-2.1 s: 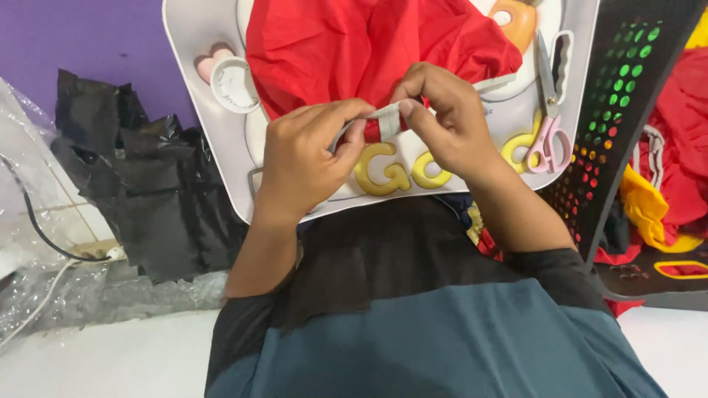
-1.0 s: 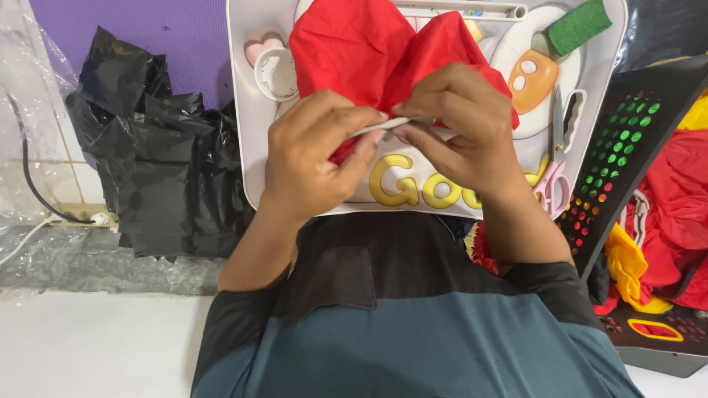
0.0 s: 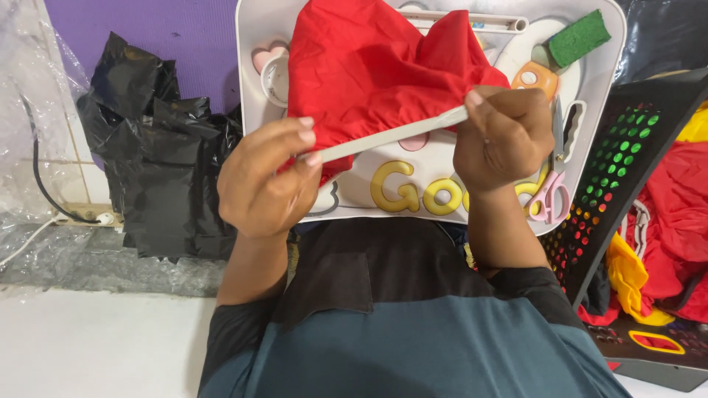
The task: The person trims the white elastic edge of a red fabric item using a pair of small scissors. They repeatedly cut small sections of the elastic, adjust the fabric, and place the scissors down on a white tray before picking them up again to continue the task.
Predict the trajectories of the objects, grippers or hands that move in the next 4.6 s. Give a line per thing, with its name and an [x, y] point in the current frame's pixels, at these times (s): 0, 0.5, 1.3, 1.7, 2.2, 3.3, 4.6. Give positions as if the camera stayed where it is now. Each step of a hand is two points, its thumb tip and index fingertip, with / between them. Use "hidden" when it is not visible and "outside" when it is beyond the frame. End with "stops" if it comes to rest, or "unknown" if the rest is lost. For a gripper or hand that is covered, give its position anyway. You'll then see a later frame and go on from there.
red fabric cover with white elastic edge: [382, 77] [374, 88] [373, 75] [390, 72] [401, 82] [401, 95] [461, 55]
left hand: [325, 140]/[316, 152] [288, 121]/[296, 129] [345, 145]/[358, 131] [379, 114]/[375, 117] [353, 113]/[353, 137] [280, 87]/[292, 116] [459, 106]/[492, 91]
right hand: [475, 81]/[470, 98] [460, 86]/[462, 86] [391, 132]/[412, 99] [439, 110]/[436, 113] [513, 95]/[504, 101] [526, 95]/[515, 101] [329, 191]/[319, 199]

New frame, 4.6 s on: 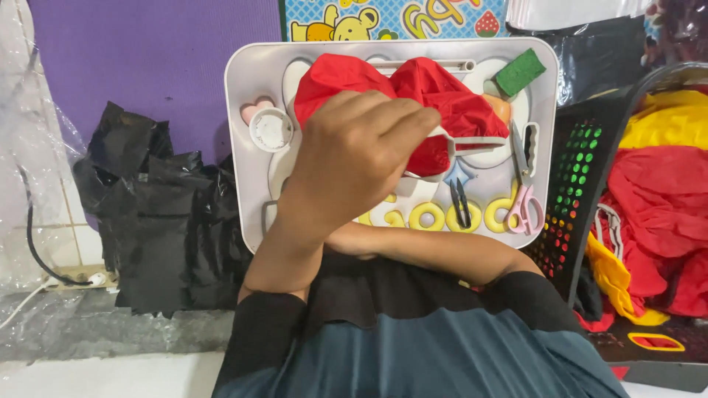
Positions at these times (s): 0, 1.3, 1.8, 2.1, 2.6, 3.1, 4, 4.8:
red fabric cover with white elastic edge: [400, 94] [412, 107] [391, 114] [373, 112] [394, 113] [385, 128] [401, 143] [405, 141]
left hand: [407, 132]/[428, 118] [402, 127]/[422, 123] [341, 144]/[349, 150] [266, 153]/[273, 177] [307, 142]/[320, 153] [288, 162]/[293, 164] [282, 135]/[301, 144] [312, 134]/[315, 150]
right hand: [316, 226]/[308, 235] [319, 251]/[325, 252] [422, 118]/[408, 111] [502, 105]/[497, 105] [471, 139]/[461, 138] [465, 153]/[464, 150] [514, 130]/[504, 135] [486, 129]/[462, 114]

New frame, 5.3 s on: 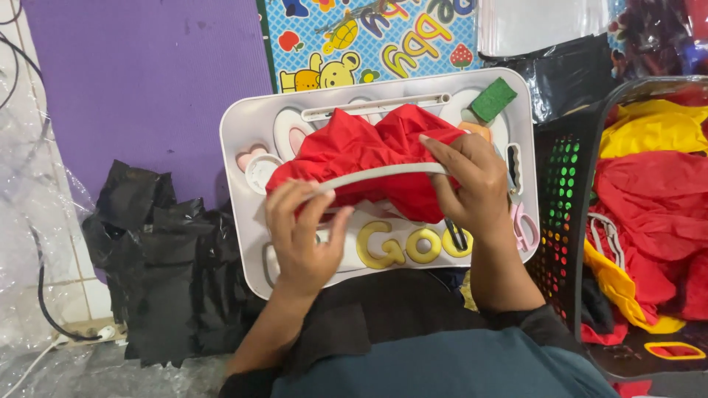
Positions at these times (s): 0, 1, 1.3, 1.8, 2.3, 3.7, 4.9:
red fabric cover with white elastic edge: [376, 157] [370, 154] [362, 155] [358, 153] [362, 151] [373, 159] [369, 153]
left hand: [347, 205]/[333, 192] [331, 192]/[340, 186] [293, 182]/[304, 181] [303, 181]/[312, 177] [273, 173]/[286, 166] [334, 177]/[338, 186] [341, 176]/[338, 187]
right hand: [433, 159]/[424, 140] [390, 185]/[388, 178] [428, 147]/[422, 162] [430, 149]/[429, 159] [435, 141]/[430, 153] [458, 139]/[458, 144] [450, 146]/[447, 153]

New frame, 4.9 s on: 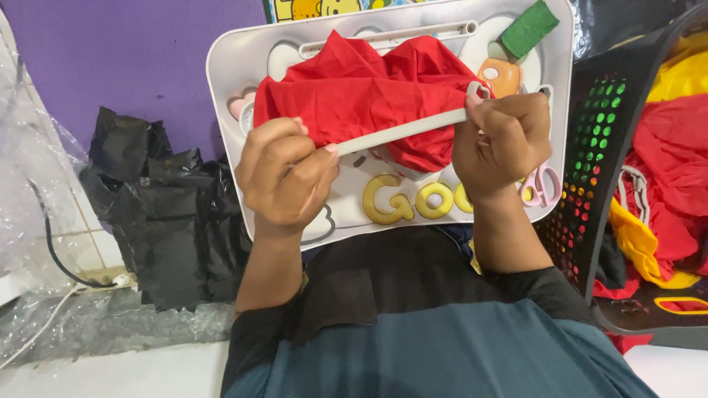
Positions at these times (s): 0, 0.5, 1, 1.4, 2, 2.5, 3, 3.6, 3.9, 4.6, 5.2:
red fabric cover with white elastic edge: [374, 102] [376, 100] [381, 105] [377, 109] [365, 122] [355, 116] [371, 107] [367, 129] [360, 131] [352, 125] [358, 121]
left hand: [338, 132]/[335, 146] [323, 127]/[327, 143] [348, 141]/[341, 139] [348, 135]/[345, 137] [297, 159]/[299, 169] [316, 145]/[324, 130] [326, 120]/[340, 131] [287, 146]/[296, 166] [312, 144]/[316, 160] [329, 139]/[338, 155] [304, 129]/[309, 148]
right hand: [475, 93]/[470, 102] [478, 97]/[476, 91] [390, 159]/[378, 140] [428, 119]/[421, 118] [457, 76]/[460, 76] [415, 85]/[417, 82] [394, 116]/[392, 116] [549, 67]/[534, 76] [501, 73]/[494, 87] [398, 123]/[397, 133] [443, 100]/[438, 114]

